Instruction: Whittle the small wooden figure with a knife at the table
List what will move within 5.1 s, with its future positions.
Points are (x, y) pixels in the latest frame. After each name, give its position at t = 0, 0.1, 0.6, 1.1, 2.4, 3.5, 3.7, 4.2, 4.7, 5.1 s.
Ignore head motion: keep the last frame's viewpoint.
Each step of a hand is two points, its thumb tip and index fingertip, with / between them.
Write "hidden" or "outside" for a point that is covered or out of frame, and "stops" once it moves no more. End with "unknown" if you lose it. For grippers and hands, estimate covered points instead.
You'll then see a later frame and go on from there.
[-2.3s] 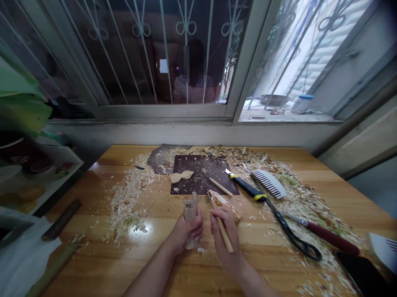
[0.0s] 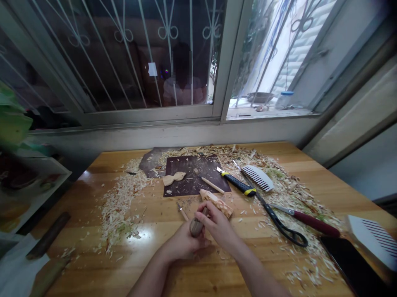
small grey-brown wooden figure: (197, 225) (188, 230) (173, 218) (194, 225) (195, 224) (191, 223) (196, 225) stops
wooden-handled carving knife: (184, 214) (184, 214) (193, 216) (213, 204) (200, 210) (196, 209) (195, 209) (193, 210) stops
left hand: (210, 241)/(206, 234) (204, 240)/(201, 230) (185, 220)/(182, 210) (194, 237)/(199, 217) (192, 233)/(198, 215) (192, 225)/(199, 213) (197, 218)/(198, 212) (197, 216)/(199, 219) stops
right hand: (197, 211)/(198, 213) (202, 205)/(198, 209) (197, 226)/(189, 213) (208, 204)/(208, 203) (199, 211)/(198, 214) (193, 212)/(193, 217) (193, 209)/(193, 215) (192, 208)/(193, 212) (216, 208)/(215, 194) (214, 209)/(213, 195)

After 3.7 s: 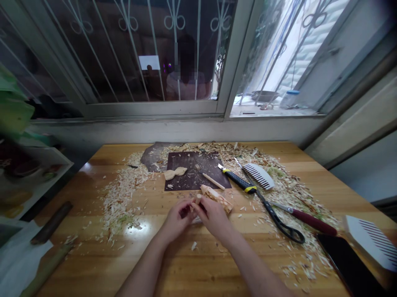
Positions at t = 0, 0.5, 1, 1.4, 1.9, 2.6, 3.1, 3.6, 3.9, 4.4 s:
chunky pale chipped wood block: (217, 199) (217, 199) (215, 198) (213, 198) (223, 187) (192, 187) (195, 174) (188, 190) (198, 174) (199, 191)
right hand: (194, 204)/(194, 209) (194, 203)/(194, 206) (216, 203)/(216, 191) (215, 205)/(213, 192) (226, 187)/(218, 178) (203, 196)/(199, 171) (204, 193)/(200, 165) (203, 198)/(196, 173) (206, 192)/(200, 168) (204, 202)/(200, 181)

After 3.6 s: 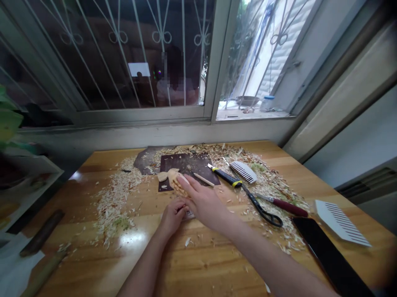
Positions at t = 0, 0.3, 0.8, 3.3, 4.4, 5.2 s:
small grey-brown wooden figure: (189, 214) (189, 214) (189, 214) (189, 214) (171, 206) (171, 207)
wooden-handled carving knife: (187, 201) (187, 201) (185, 202) (184, 202) (178, 195) (179, 206)
chunky pale chipped wood block: (178, 183) (185, 169) (188, 185) (223, 210) stops
black smartphone: (325, 253) (325, 253) (325, 253) (312, 194) (311, 199) (311, 199)
left hand: (189, 206)/(191, 211) (190, 207)/(192, 210) (187, 206)/(190, 210) (187, 208)/(189, 205) (178, 206)/(176, 200) (178, 209)/(181, 206)
right hand: (192, 191)/(185, 169) (194, 185)/(188, 165) (193, 196)/(189, 177) (308, 202)/(334, 188) (177, 185)/(175, 199) (179, 205)/(182, 218)

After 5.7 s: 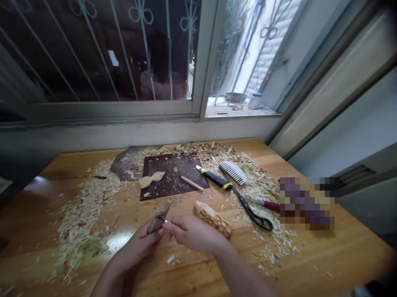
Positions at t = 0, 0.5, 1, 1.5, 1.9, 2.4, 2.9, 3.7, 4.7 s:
right hand: (166, 224)/(168, 239) (166, 222)/(166, 234) (164, 224)/(168, 239) (164, 219)/(166, 229) (165, 220)/(171, 237) (171, 221)/(175, 239) (168, 220)/(174, 234) (169, 223)/(172, 236) (165, 219)/(166, 226)

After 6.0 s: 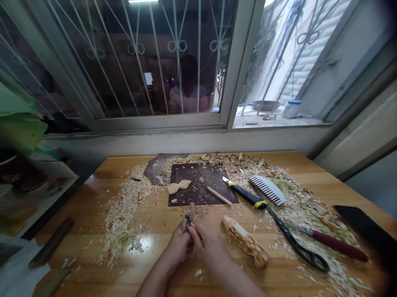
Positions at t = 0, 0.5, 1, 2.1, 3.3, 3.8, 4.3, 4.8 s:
small grey-brown wooden figure: (186, 223) (190, 226) (188, 224) (189, 226) (188, 223) (186, 234) (184, 235) (180, 236)
left hand: (199, 227)/(194, 230) (202, 229)/(199, 230) (201, 227)/(198, 227) (199, 236)/(195, 230) (193, 235)/(190, 218) (194, 243)/(193, 229) (192, 245)/(188, 239) (186, 241)/(179, 243)
right hand: (192, 229)/(191, 233) (197, 229)/(201, 245) (193, 227)/(195, 237) (197, 229)/(200, 239) (196, 227)/(198, 240) (197, 227)/(200, 236) (193, 227)/(197, 231) (192, 221)/(191, 230)

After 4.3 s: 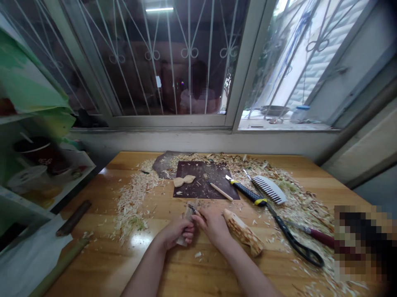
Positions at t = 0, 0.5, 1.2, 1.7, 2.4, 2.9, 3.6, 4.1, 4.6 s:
left hand: (193, 228)/(190, 224) (188, 225)/(181, 227) (190, 223)/(184, 220) (191, 224)/(193, 216) (193, 225)/(190, 220) (193, 226)/(190, 222) (192, 223)/(192, 217) (192, 228)/(192, 221) (192, 222)/(193, 217)

